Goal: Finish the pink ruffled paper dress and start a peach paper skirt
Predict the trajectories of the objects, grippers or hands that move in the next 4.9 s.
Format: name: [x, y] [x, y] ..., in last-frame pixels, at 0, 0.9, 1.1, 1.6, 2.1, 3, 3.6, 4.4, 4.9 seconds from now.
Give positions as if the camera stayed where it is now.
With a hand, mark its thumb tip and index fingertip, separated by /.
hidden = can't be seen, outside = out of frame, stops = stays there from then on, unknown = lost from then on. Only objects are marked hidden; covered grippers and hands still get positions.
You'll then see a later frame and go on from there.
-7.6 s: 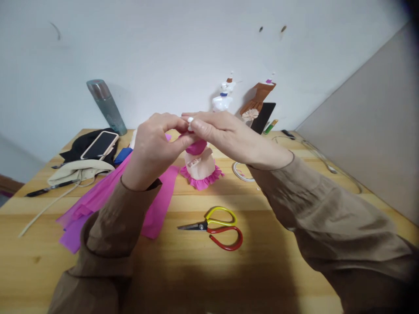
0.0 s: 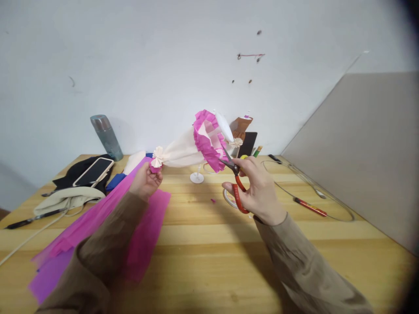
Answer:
mini mannequin in pink and peach ruffled paper dress: [190, 147] [194, 154] [195, 155] [196, 155] [196, 154] [196, 154] [196, 153] [184, 145] [194, 150]
right hand: [224, 181]/[227, 163] [228, 176]/[232, 161] [229, 176]/[232, 161] [226, 177]/[232, 162] [226, 175]/[233, 162] [224, 175]/[234, 163] [231, 171]/[235, 165] [227, 175]/[233, 166] [225, 176]/[231, 165]

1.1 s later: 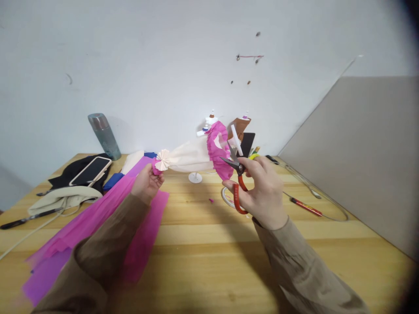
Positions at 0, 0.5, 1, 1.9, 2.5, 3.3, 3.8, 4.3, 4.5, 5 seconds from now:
mini mannequin in pink and peach ruffled paper dress: [194, 155] [195, 155] [195, 154] [195, 154] [195, 153] [183, 145] [193, 150] stops
left hand: [156, 163]/[159, 162] [156, 164]/[158, 161] [157, 165]/[158, 163] [158, 164]/[159, 161] [156, 164]/[157, 160] [148, 160]/[150, 157] [155, 163]/[157, 159] stops

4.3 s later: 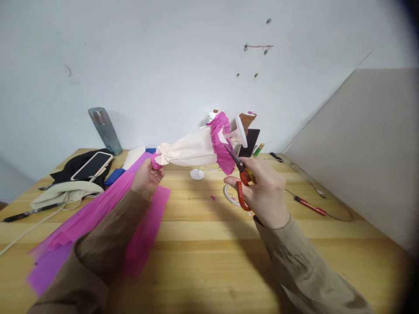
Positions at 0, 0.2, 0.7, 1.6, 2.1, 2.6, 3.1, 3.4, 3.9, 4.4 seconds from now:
mini mannequin in pink and peach ruffled paper dress: [196, 147] [197, 147] [196, 147] [198, 149] [184, 143] [181, 140] [179, 141] [180, 141] [180, 161] [180, 188]
scissors with red and yellow handles: [242, 169] [243, 169] [248, 171] [242, 171] [252, 169] [237, 172] [233, 176] [233, 175] [244, 170] [248, 168]
left hand: [157, 159]/[159, 155] [156, 158]/[160, 154] [156, 159]/[159, 156] [158, 160]/[161, 156] [147, 156]/[149, 153] [148, 153]/[146, 152] [148, 152]/[146, 152] [149, 152]/[150, 151] unknown
right hand: [226, 173]/[233, 163] [226, 173]/[233, 163] [227, 174]/[235, 166] [225, 174]/[233, 166] [235, 169]/[241, 163] [224, 174]/[225, 165] [218, 180]/[221, 166] [218, 179]/[223, 166] [228, 173]/[230, 164] [232, 168]/[232, 162]

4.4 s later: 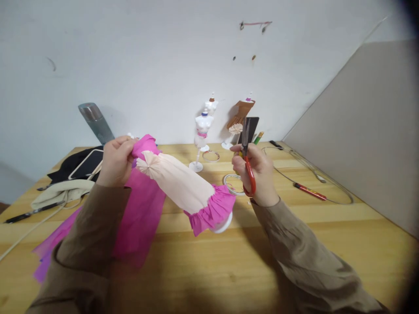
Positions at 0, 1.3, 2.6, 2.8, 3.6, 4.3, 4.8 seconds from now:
mini mannequin in pink and peach ruffled paper dress: [178, 181] [196, 172] [196, 167] stops
scissors with red and yellow handles: [246, 157] [243, 158] [213, 218] [214, 221] [214, 224] [220, 215] [214, 210]
left hand: [141, 143]/[134, 154] [200, 135]/[195, 140] [200, 133]/[193, 146] [178, 127]/[174, 144] [194, 218]/[192, 228] [184, 200]/[186, 204] [185, 200]/[183, 203]
right hand: [230, 157]/[230, 152] [228, 160]/[228, 152] [210, 222]/[200, 208] [209, 226]/[201, 212] [213, 222]/[206, 215] [214, 227]/[222, 225] [212, 224]/[215, 222]

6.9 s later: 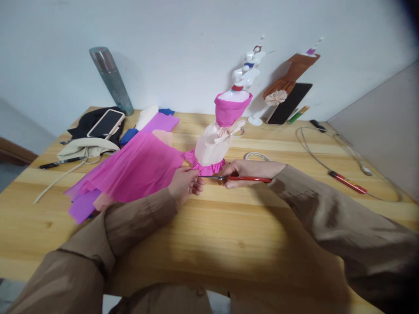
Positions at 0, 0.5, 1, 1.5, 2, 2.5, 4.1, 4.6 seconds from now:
scissors with red and yellow handles: [228, 179] [229, 180] [228, 183] [234, 185] [240, 198] [243, 202] [230, 194] [236, 203]
left hand: [200, 171]/[198, 171] [200, 171]/[198, 171] [199, 171]/[199, 172] [197, 168]/[198, 171] [211, 189]/[213, 191] [214, 186]/[211, 193] [189, 165]/[188, 169] [247, 46]/[292, 29]
right hand: [231, 193]/[231, 191] [230, 194]/[231, 192] [225, 195]/[230, 192] [227, 197]/[219, 185] [231, 204]/[224, 191] [231, 213]/[233, 210] [220, 205]/[215, 198] [228, 218]/[221, 205]

